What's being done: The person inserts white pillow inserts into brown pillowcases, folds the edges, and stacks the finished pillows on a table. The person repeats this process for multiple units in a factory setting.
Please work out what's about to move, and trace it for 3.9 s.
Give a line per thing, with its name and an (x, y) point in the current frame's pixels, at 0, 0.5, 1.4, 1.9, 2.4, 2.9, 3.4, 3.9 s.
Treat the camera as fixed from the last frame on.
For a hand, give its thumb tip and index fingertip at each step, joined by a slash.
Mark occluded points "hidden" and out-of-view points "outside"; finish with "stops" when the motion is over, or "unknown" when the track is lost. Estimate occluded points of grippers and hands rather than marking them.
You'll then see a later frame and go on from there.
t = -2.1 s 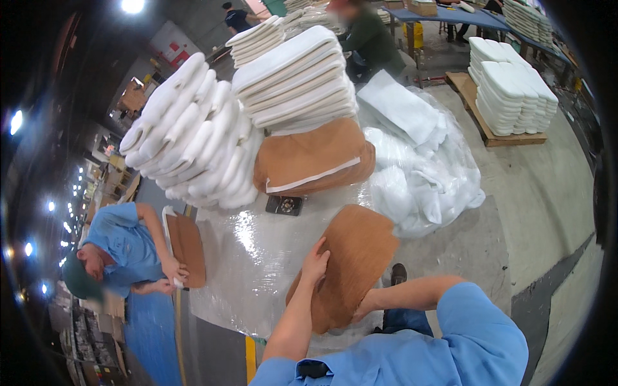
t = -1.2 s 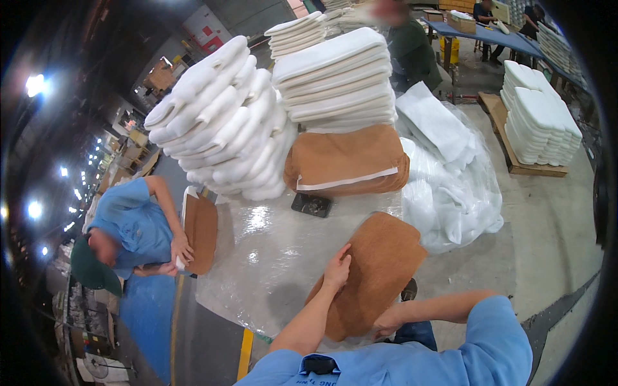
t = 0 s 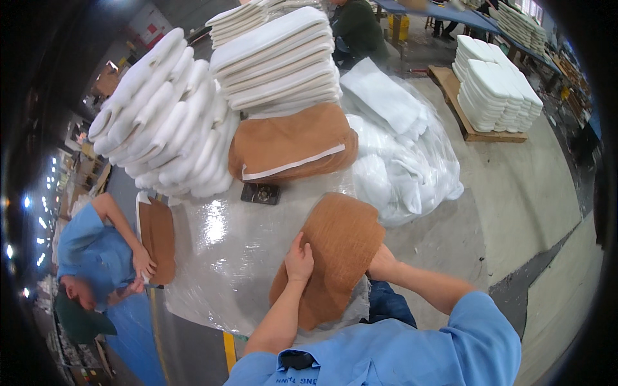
small white scrap of stuffing: hidden hidden hidden (339, 310) (349, 303) (317, 358) (221, 338) hidden
left hand: (308, 245)/(299, 232) (336, 281)/(335, 263) (327, 280)/(326, 272) (312, 304)/(308, 291) (354, 301)/(352, 290) (318, 358)/(308, 357) (223, 337)/(221, 336) (245, 336)/(246, 331)
right hand: (364, 267)/(355, 260) (362, 229)/(354, 213) (325, 271)/(311, 250) (350, 319)/(328, 305) (366, 303)/(353, 301) (325, 305)/(306, 299) (306, 271)/(305, 265) (308, 267)/(312, 264)

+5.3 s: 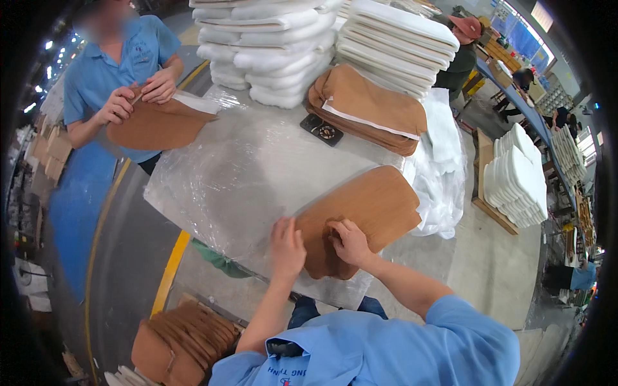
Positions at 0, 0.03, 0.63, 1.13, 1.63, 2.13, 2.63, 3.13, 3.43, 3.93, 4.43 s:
stuffed brown pillow: (357, 218) (358, 217) (349, 220) (355, 219) (347, 224) (344, 224) (343, 225) (344, 224) (345, 225) (336, 220) (348, 235)
left hand: (295, 234)/(285, 219) (307, 229)/(297, 214) (329, 230)/(313, 210) (310, 235)/(290, 228) (316, 262)/(311, 264) (298, 256)/(289, 256) (324, 242)/(305, 225) (332, 242)/(313, 224) (344, 259)/(330, 239) (258, 249)/(267, 246) (276, 276)/(289, 271)
right hand: (333, 234)/(332, 224) (333, 237)/(331, 227) (362, 194)/(365, 169) (345, 264)/(331, 242) (347, 187)/(351, 162) (343, 271)/(326, 253) (356, 212)/(357, 183) (349, 234)/(341, 207) (358, 249)/(345, 240) (393, 165)/(386, 170) (409, 191)/(396, 197)

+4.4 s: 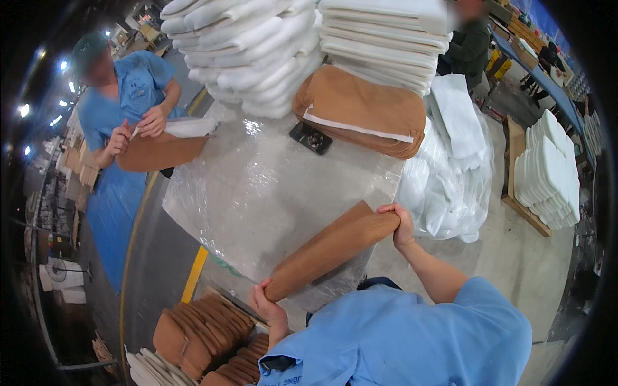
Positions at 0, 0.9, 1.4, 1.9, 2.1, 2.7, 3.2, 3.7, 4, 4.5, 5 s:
stuffed brown pillow: (331, 249) (341, 269) (336, 265) (339, 266) (338, 264) (319, 264) (322, 255) stops
left hand: (254, 286)/(268, 282) (312, 256)/(301, 241) (309, 261)/(301, 267) (301, 253)/(300, 261) (298, 253)/(298, 260) (231, 292)/(250, 283) (293, 273)/(271, 262) (309, 256)/(289, 242) (318, 258)/(298, 242) (326, 267)/(320, 249) (273, 282)/(255, 281)
right hand: (396, 204)/(382, 211) (355, 221)/(357, 222) (355, 213)/(351, 213) (356, 212)/(354, 214) (352, 209)/(351, 211) (389, 176)/(374, 200) (328, 226)/(328, 199) (339, 259)/(335, 248) (346, 234)/(345, 208) (347, 234)/(343, 208) (319, 249)/(316, 222)

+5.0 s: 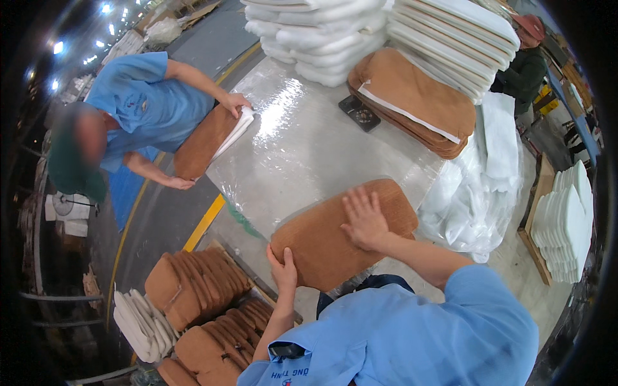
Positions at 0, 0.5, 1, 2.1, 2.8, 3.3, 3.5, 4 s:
stuffed brown pillow: (342, 234) (345, 231) (345, 232) (344, 229) (344, 226) (298, 287) (251, 334) (180, 380)
left hand: (287, 248)/(268, 242) (330, 242)/(313, 222) (340, 251)/(332, 229) (310, 244)/(284, 235) (306, 253)/(283, 250) (269, 325)/(264, 308) (244, 366)/(242, 353) outside
right hand: (342, 225)/(346, 196) (363, 211)/(366, 188) (359, 219)/(358, 194) (387, 197)/(396, 169) (397, 184)/(405, 170) (352, 249)/(344, 235) (272, 295)/(261, 276) (165, 334)/(166, 329)

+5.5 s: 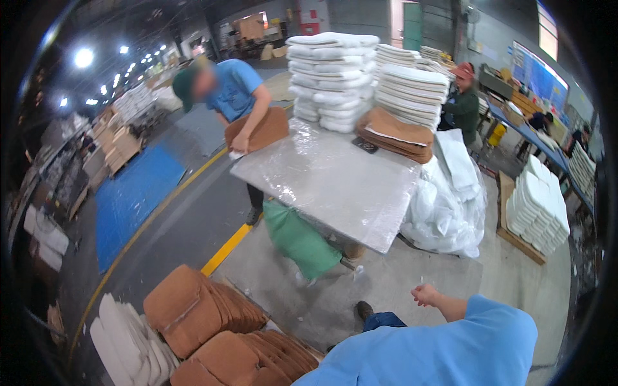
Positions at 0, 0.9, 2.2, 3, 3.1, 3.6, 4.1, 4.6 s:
white pillow insert: (415, 74) (415, 74) (416, 71) (419, 70) (418, 73) (393, 154) (375, 201) (375, 206)
left hand: outside (392, 261)/(389, 258) (381, 174)/(377, 176) (386, 166)/(380, 166) (386, 161)/(381, 162) (340, 166)/(342, 172) (325, 217)/(324, 223) (319, 210)/(320, 220)
right hand: (408, 292)/(411, 297) (456, 239)/(453, 243) (442, 80)/(444, 85) (441, 79)/(440, 79) (444, 84)/(443, 83) (433, 151)/(425, 146) (411, 191)/(405, 191) (401, 172)/(400, 183)

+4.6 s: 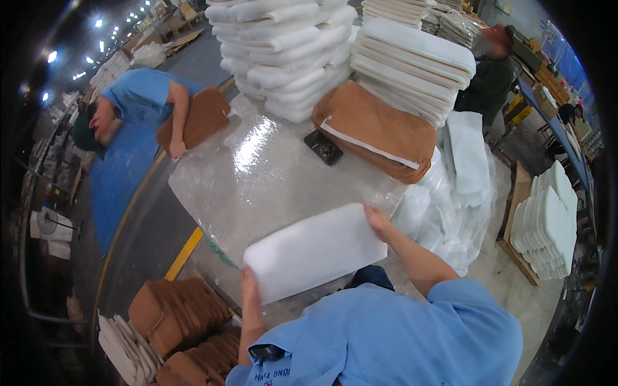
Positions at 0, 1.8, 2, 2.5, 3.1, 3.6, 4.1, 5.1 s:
white pillow insert: (315, 253) (305, 260) (307, 257) (307, 257) (307, 257) (307, 256) (294, 259) (293, 279)
empty brown pillowcase: (378, 127) (378, 127) (378, 127) (375, 123) (367, 137) (346, 178) stops
left hand: (240, 262)/(247, 264) (226, 270)/(237, 272) (218, 292)/(217, 292) (236, 294)/(229, 293) (231, 261)/(230, 257) (236, 249)/(243, 250) (206, 256)/(223, 254) (293, 288)/(284, 272)
right hand: (365, 200)/(364, 208) (363, 227)/(365, 229) (399, 184)/(404, 175) (398, 149)/(398, 148) (380, 180)/(381, 182) (363, 211)/(363, 218) (384, 233)/(373, 242) (287, 288)/(294, 270)

